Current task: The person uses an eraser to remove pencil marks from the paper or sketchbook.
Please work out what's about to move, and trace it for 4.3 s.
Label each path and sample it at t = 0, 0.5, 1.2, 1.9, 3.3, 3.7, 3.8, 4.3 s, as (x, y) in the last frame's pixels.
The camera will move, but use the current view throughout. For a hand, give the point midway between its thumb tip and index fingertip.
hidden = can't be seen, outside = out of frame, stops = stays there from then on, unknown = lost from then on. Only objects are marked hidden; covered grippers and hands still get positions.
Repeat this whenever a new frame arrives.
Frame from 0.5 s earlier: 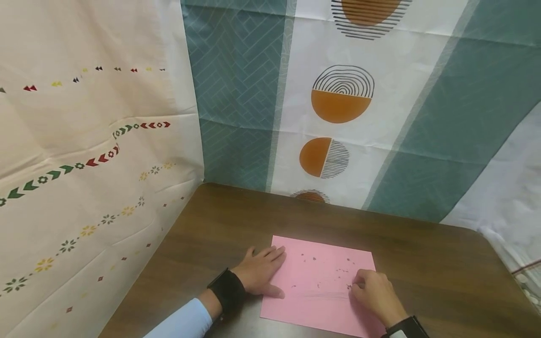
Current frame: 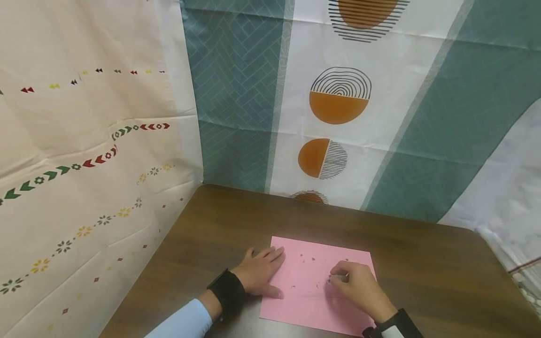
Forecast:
small gray-white eraser: (336, 278) (312, 275) (295, 292) (346, 292) (308, 282) (293, 291) (293, 291) (301, 291)
right hand: (331, 279) (305, 278) (291, 295) (345, 295) (303, 287) (287, 296) (287, 296) (301, 295)

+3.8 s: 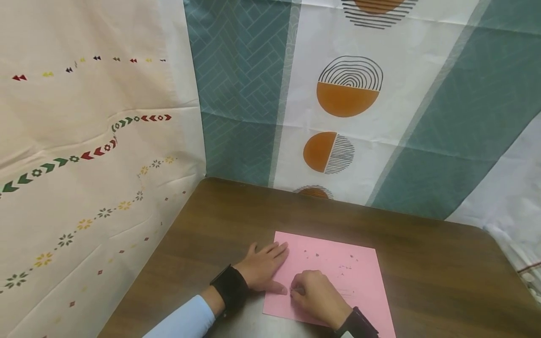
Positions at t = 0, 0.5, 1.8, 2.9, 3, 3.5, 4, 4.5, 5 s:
small gray-white eraser: (297, 289) (305, 289) (359, 291) (300, 285) (301, 285) (301, 285) (344, 285) (357, 288) (329, 282)
right hand: (291, 294) (305, 293) (353, 293) (296, 288) (296, 288) (300, 289) (342, 290) (355, 292) (324, 286)

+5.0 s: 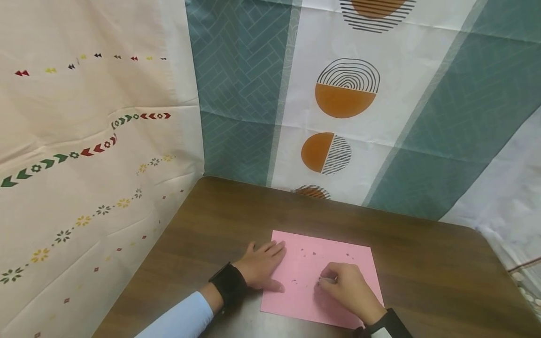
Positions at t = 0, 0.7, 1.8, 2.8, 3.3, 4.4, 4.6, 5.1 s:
small gray-white eraser: (325, 280) (291, 289) (354, 291) (314, 279) (293, 284) (348, 283) (342, 281) (309, 279)
right hand: (321, 283) (286, 292) (356, 294) (309, 282) (291, 286) (346, 285) (338, 283) (303, 281)

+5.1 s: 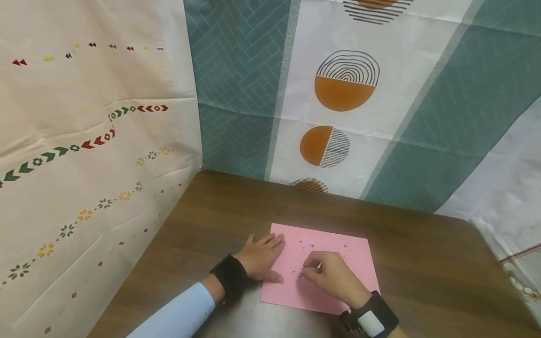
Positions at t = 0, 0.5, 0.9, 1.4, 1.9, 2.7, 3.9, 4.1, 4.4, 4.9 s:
small gray-white eraser: (308, 270) (299, 277) (299, 282) (321, 280) (359, 281) (318, 273) (324, 276) (342, 277) (352, 280) (353, 280)
right hand: (302, 273) (293, 281) (296, 284) (320, 282) (357, 283) (312, 275) (322, 278) (339, 279) (351, 282) (354, 280)

